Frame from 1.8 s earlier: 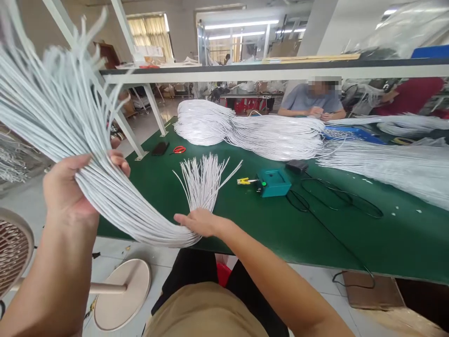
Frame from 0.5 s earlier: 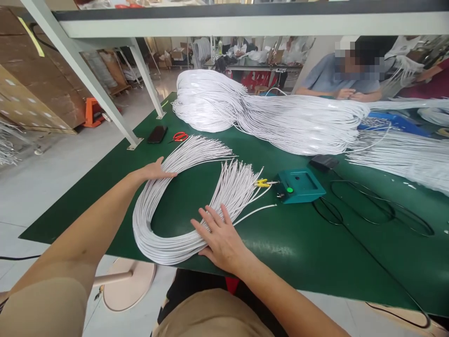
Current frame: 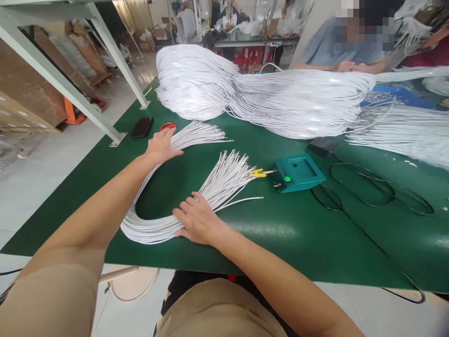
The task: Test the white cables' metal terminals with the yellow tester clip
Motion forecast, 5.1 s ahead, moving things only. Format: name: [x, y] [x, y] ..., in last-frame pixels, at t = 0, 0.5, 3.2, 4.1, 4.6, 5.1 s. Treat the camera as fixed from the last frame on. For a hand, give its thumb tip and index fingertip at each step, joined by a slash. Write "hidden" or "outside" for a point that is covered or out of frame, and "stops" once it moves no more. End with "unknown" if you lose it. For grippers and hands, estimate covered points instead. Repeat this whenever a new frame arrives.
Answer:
large bundle of white cables: [133, 225] [131, 199] [133, 213] [162, 227] [162, 207] [146, 192]
left hand: [184, 154]/[177, 132] [221, 213]/[228, 178] [154, 162]/[139, 153] [211, 154]/[204, 137] [207, 146]/[203, 129] [202, 225]/[203, 186]
right hand: [177, 234]/[178, 214] [184, 257]/[188, 257] [204, 217]/[199, 202] [206, 216]/[200, 203] [206, 208]/[203, 185] [220, 191]/[217, 175]

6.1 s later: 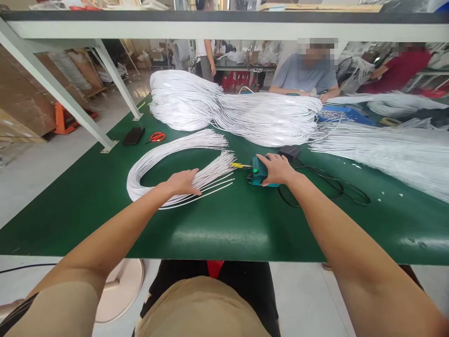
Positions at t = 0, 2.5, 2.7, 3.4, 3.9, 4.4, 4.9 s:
large bundle of white cables: [133, 180] [142, 178] stops
small bunch of white cables: hidden hidden [176, 169] [211, 193] [206, 198] stops
teal tester box: [264, 172] [266, 185] stops
yellow tester clip: [237, 165] [227, 188] [227, 188] [227, 188] hidden hidden hidden
right hand: [262, 183]/[257, 155] [194, 214]/[196, 206] [194, 204]/[196, 195] [231, 184]/[226, 185] [216, 172]/[219, 177] [216, 177]/[219, 179] [221, 178]/[221, 179]

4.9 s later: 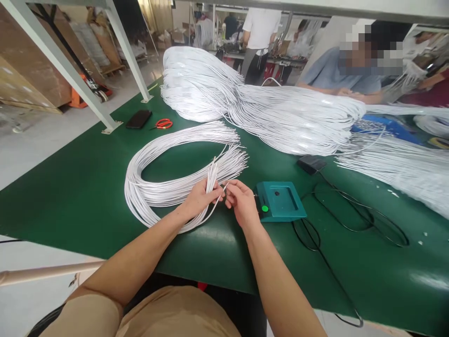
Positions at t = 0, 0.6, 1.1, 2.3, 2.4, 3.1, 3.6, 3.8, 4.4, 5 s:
small bunch of white cables: [205, 208] [204, 208] [203, 210] [201, 210] [200, 212] [195, 219] stops
left hand: [225, 190]/[218, 190] [224, 192]/[220, 191] [223, 191]/[223, 190] [223, 192]/[225, 183] [224, 192]/[225, 182] [221, 198]/[225, 188] [221, 199]/[221, 196] [220, 199]/[223, 192] [219, 200]/[224, 190] [222, 201]/[221, 200]
right hand: [226, 185]/[227, 187] [225, 184]/[226, 186] [226, 188]/[229, 192] [226, 186]/[224, 191] [230, 186]/[229, 185] [243, 195]/[240, 196] [225, 185]/[224, 193] [228, 192]/[227, 197] [241, 194]/[239, 195] [243, 190]/[245, 186]

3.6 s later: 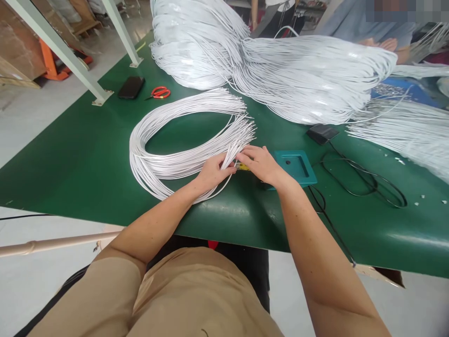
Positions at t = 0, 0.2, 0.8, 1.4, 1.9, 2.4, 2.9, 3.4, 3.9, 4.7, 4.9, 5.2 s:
right hand: [239, 155]/[237, 163] [241, 163]/[240, 167] [253, 165]/[251, 166] [256, 160]/[257, 156] [234, 175]/[232, 174] [220, 203]/[222, 211] [247, 156]/[245, 158] [241, 160]/[235, 162] [238, 163]/[237, 163] [239, 168]/[242, 167] [241, 162]/[239, 163] [238, 164]/[238, 164]

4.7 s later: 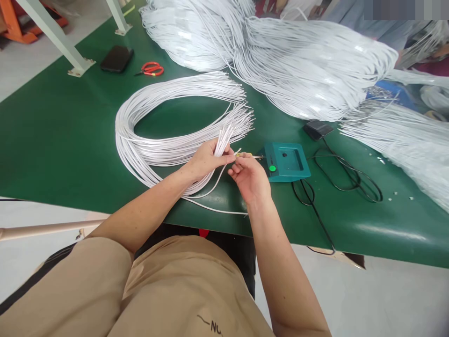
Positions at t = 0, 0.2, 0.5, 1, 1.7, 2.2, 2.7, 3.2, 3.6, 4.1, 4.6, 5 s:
right hand: [239, 157]/[241, 156] [241, 150]/[238, 151] [238, 152]/[237, 152] [238, 153]/[235, 154] [249, 158]/[246, 153] [254, 157]/[248, 158] [258, 150]/[260, 142] [214, 179]/[215, 183] [218, 178]/[222, 189] [236, 149]/[235, 151] [239, 153]/[234, 145] [240, 153]/[238, 152]

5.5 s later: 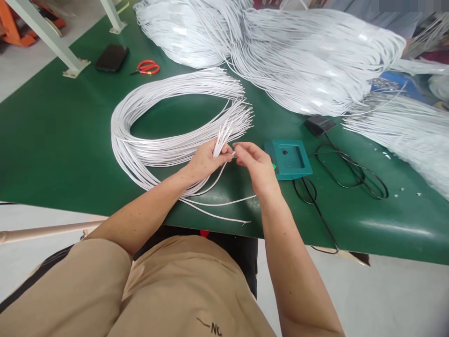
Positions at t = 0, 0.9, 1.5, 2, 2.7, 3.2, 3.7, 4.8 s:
left hand: [232, 156]/[225, 154] [230, 158]/[232, 146] [231, 160]/[231, 152] [232, 158]/[231, 146] [235, 162]/[228, 153] [235, 158]/[224, 153] [235, 159]/[234, 150] [233, 159]/[234, 149]
right hand: [239, 147]/[235, 148] [253, 155]/[246, 158] [263, 147]/[266, 137] [214, 179]/[215, 181] [230, 148]/[233, 153] [234, 151]/[233, 147] [236, 153]/[236, 156] [250, 155]/[247, 155]

